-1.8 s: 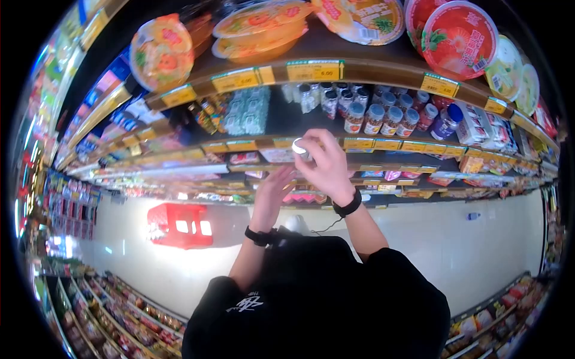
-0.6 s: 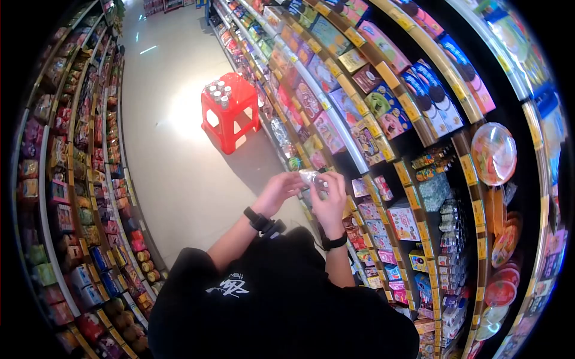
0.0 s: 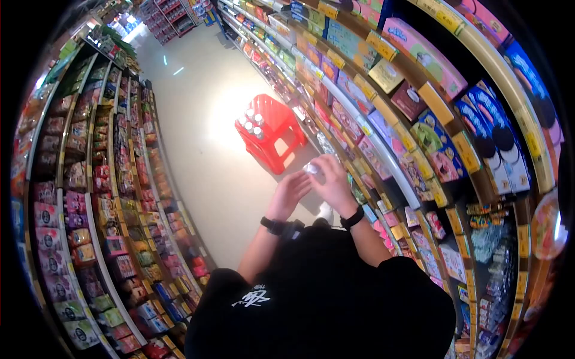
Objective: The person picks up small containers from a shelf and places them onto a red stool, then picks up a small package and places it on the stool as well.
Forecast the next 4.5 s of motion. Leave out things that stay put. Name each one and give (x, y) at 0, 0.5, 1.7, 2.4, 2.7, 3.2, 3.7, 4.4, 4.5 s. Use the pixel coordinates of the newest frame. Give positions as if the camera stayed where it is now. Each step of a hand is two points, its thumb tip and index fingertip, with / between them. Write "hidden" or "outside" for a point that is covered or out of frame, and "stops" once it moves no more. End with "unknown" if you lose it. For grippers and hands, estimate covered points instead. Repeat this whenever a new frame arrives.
small clear candy bottle with silver cap: (312, 169) (282, 127) (264, 122) stops
small clear candy bottle with green label: (498, 273) (498, 273) (498, 273) (498, 273) (498, 273) (498, 273) (497, 276) (496, 280) (498, 287)
left hand: (295, 171)/(306, 169) (271, 135)/(281, 135) (270, 134)/(274, 132) (314, 128)/(316, 132) (368, 191)/(369, 197) (407, 270)/(404, 272) (461, 283)/(459, 287) (464, 278)/(463, 281) (467, 284)/(468, 283)
right hand: (312, 173)/(314, 161) (283, 131)/(283, 120) (267, 123)/(267, 117) (325, 172)/(331, 171) (352, 253)/(356, 254) (369, 308)/(371, 310) (483, 299)/(491, 299) (500, 280)/(503, 280) (498, 291)/(501, 292)

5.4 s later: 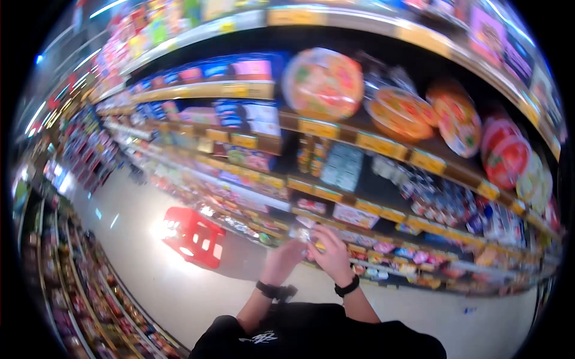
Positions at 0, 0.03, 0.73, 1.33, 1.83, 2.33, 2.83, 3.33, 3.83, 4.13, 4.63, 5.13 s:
small clear candy bottle with green label: (304, 235) (298, 235) (189, 233) (168, 214) (165, 209) (168, 208) (176, 217) (175, 216) (177, 218) (175, 215) (180, 197) (213, 221)
left hand: (291, 243)/(300, 237) (285, 242)/(294, 236) (182, 241)/(190, 232) (163, 223)/(170, 218) (162, 218)/(167, 215) (172, 219)/(177, 216) (184, 229)/(189, 228) (182, 230)/(188, 230) (187, 232)/(192, 233) (184, 226)/(189, 227) (174, 201)/(181, 201) (208, 213)/(215, 220)
right hand: (310, 242)/(314, 235) (303, 241)/(307, 234) (188, 233)/(185, 227) (166, 208)/(163, 204) (162, 205)/(159, 201) (172, 209)/(169, 206) (179, 218)/(176, 216) (177, 218)/(174, 214) (179, 219)/(175, 216) (176, 215)/(174, 210) (176, 194)/(176, 188) (206, 216)/(209, 208)

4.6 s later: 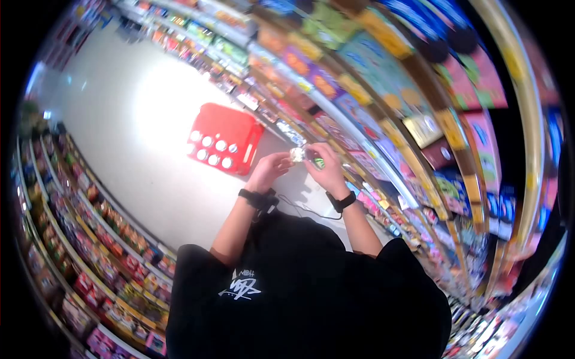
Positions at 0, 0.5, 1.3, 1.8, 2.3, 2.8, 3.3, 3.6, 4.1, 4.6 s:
small clear candy bottle with green label: (302, 155) (386, 245) (430, 286) (467, 264) (479, 245) (477, 243) stops
left hand: (283, 155)/(292, 153) (380, 230)/(379, 233) (429, 277)/(428, 280) (464, 258)/(463, 258) (479, 243)/(478, 239) (478, 241)/(477, 238) (477, 248)/(477, 246) (468, 257)/(467, 257) (449, 270)/(445, 274) (429, 269)/(423, 276)
right hand: (307, 159)/(309, 146) (398, 258)/(407, 252) (435, 295)/(440, 295) (472, 272)/(476, 272) (483, 249)/(485, 247) (481, 247)/(484, 246) (480, 261)/(484, 261) (470, 271)/(473, 271) (452, 277)/(453, 277) (431, 282)/(432, 281)

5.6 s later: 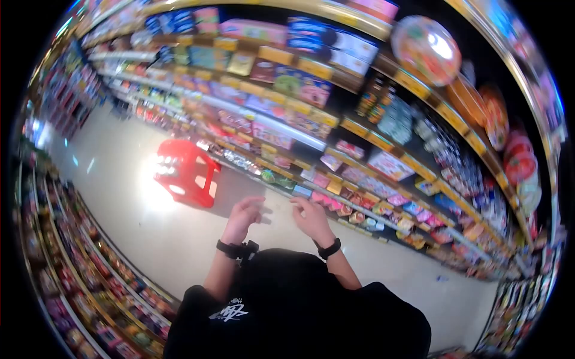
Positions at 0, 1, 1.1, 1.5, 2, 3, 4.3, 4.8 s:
small clear candy bottle with silver cap: hidden (175, 160) (175, 160) (175, 160) (173, 160) (173, 142) (321, 229) (387, 231)
left hand: (258, 205)/(263, 197) (163, 183)/(167, 181) (162, 181)/(166, 178) (166, 173)/(169, 170) (170, 167)/(179, 169) (165, 148)/(174, 146) (310, 225)/(319, 224) (374, 233)/(379, 225)
right hand: (296, 208)/(292, 202) (191, 152)/(187, 149) (193, 150)/(190, 147) (181, 147)/(178, 145) (173, 159)/(170, 154) (169, 138)/(168, 132) (323, 242)/(332, 237) (392, 235)/(400, 233)

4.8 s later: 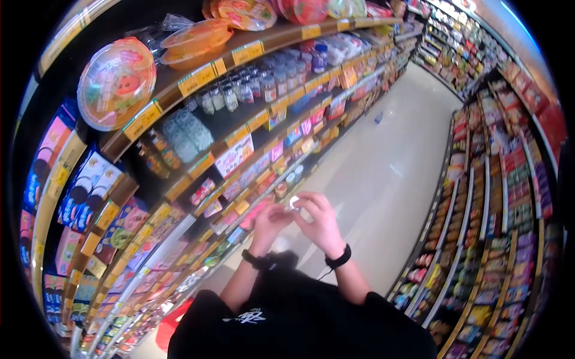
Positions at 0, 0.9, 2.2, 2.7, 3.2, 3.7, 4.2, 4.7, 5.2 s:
small clear candy bottle with silver cap: (293, 204) (221, 109) (220, 107) (220, 109) (220, 109) hidden hidden hidden hidden
left hand: (290, 215)/(285, 206) (219, 118)/(215, 114) (217, 112)/(216, 112) (253, 137)/(264, 140) (250, 205)/(250, 193) (252, 324)/(247, 316) outside outside outside
right hand: (296, 210)/(298, 202) (221, 92)/(219, 86) (224, 86)/(221, 81) (296, 126)/(288, 120) (291, 160)/(284, 157) (269, 235)/(262, 237) (213, 319)/(208, 324) (182, 343)/(177, 346) (146, 335)/(144, 338)

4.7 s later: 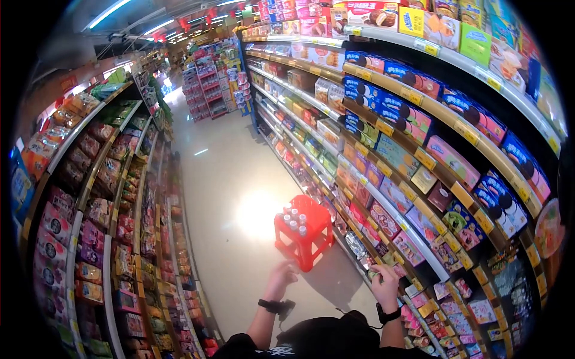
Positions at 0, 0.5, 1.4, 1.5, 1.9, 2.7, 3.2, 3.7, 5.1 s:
clear round jar with silver lid: (303, 231) (303, 231) (303, 231) (303, 231) (303, 231) (305, 210) (334, 214) (377, 245) (480, 344)
left hand: (289, 265)/(295, 260) (306, 242)/(311, 232) (285, 216)/(289, 217) (282, 218)/(286, 220) (290, 231)/(293, 235) (291, 214)/(298, 214) (325, 208)/(333, 214) (365, 234)/(371, 240) (474, 333)/(474, 336)
right hand: (378, 272)/(375, 265) (371, 224)/(367, 220) (337, 209)/(336, 207) (330, 212)/(329, 210) (306, 222)/(308, 216) (307, 207)/(309, 200) (338, 212)/(340, 198) (381, 248)/(390, 238) (486, 346)/(492, 345)

